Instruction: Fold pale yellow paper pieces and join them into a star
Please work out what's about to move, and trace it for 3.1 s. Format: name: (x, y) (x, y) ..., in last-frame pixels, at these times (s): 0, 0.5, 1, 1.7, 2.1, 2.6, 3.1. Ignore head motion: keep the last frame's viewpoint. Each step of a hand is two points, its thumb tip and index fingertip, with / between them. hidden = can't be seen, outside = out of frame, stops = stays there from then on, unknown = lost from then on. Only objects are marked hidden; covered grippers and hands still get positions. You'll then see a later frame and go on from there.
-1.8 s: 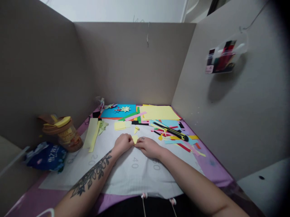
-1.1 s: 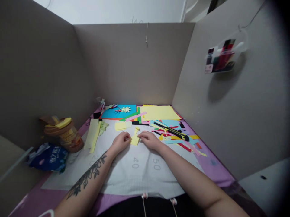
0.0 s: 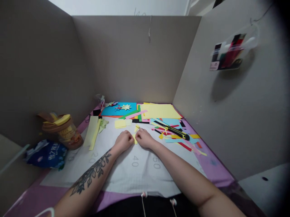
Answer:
right hand: (137, 137)/(136, 139) (136, 136)/(136, 136) (136, 136)/(136, 137) (137, 138)/(138, 134) (139, 136)/(137, 134) (141, 144)/(135, 147) (142, 142)/(137, 143)

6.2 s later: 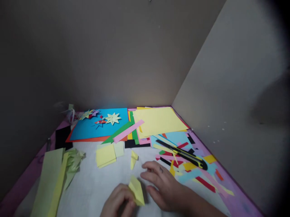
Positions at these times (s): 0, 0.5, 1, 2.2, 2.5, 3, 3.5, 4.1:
pale yellow paper piece: (135, 177) (134, 164) (140, 176) (133, 167) (131, 188) (129, 190) (132, 194) (131, 193)
right hand: (152, 187)/(141, 180) (134, 168)/(137, 169) (141, 182)/(136, 182) (138, 182)/(132, 182) (139, 195)/(138, 196) (136, 195)/(136, 196) (138, 196)/(139, 199) (138, 186)/(137, 193)

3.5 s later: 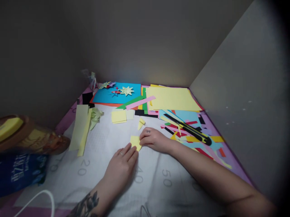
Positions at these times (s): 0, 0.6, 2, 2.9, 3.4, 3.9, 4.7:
pale yellow paper piece: (135, 143) (135, 142) (134, 142) (135, 139) stops
left hand: (133, 159)/(137, 153) (136, 159)/(139, 153) (136, 159)/(140, 153) (139, 158)/(144, 153) (141, 159)/(141, 157) (141, 160)/(143, 155) (128, 154)/(134, 149)

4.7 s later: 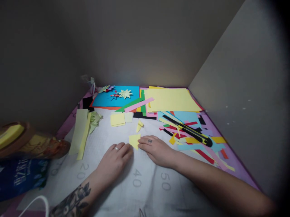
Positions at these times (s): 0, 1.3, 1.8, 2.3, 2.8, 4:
left hand: (127, 157)/(133, 152) (130, 147)/(135, 147) (134, 146)/(137, 147) (134, 139)/(133, 142) (134, 139)/(133, 142) (128, 135)/(127, 134)
right hand: (146, 149)/(137, 147) (145, 149)/(137, 146) (145, 150)/(136, 148) (147, 152)/(138, 151) (146, 152)/(136, 150) (148, 154)/(139, 156)

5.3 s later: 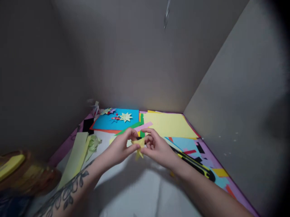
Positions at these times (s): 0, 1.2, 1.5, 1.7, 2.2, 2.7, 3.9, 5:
pale yellow paper piece: (139, 145) (149, 123) (151, 123) (151, 123) (151, 124) (147, 125) (148, 128) (147, 128)
left hand: (137, 145)/(136, 140) (142, 126)/(141, 130) (142, 125)/(140, 131) (143, 127)/(142, 131) (143, 128)/(142, 132) (140, 127)/(139, 131) (144, 130)/(145, 127) (145, 132)/(139, 132)
right hand: (141, 150)/(142, 134) (145, 125)/(148, 119) (146, 124)/(150, 120) (147, 125)/(151, 121) (146, 126)/(151, 121) (166, 115)/(174, 111) (154, 129)/(150, 131) (151, 128)/(151, 129)

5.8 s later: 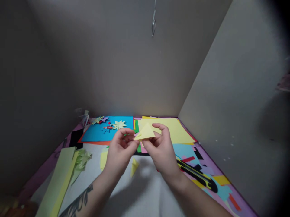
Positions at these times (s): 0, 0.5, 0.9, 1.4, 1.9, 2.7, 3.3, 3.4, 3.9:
pale yellow paper piece: (145, 133) (140, 130) (143, 139) (146, 135) (148, 139) (146, 140) (150, 136) stops
left hand: (139, 140)/(133, 133) (136, 139)/(125, 128) (140, 143)/(138, 137) (139, 144)/(142, 143) (138, 144)/(139, 145) (140, 144)/(135, 145) (140, 143)/(141, 141) (141, 144)/(140, 142) (143, 142)/(138, 141)
right hand: (142, 139)/(152, 126) (150, 134)/(158, 122) (148, 137)/(146, 137) (150, 134)/(149, 137) (144, 142)/(145, 137) (150, 136)/(158, 128) (149, 138)/(153, 125) (149, 138)/(153, 125) (145, 141)/(151, 130)

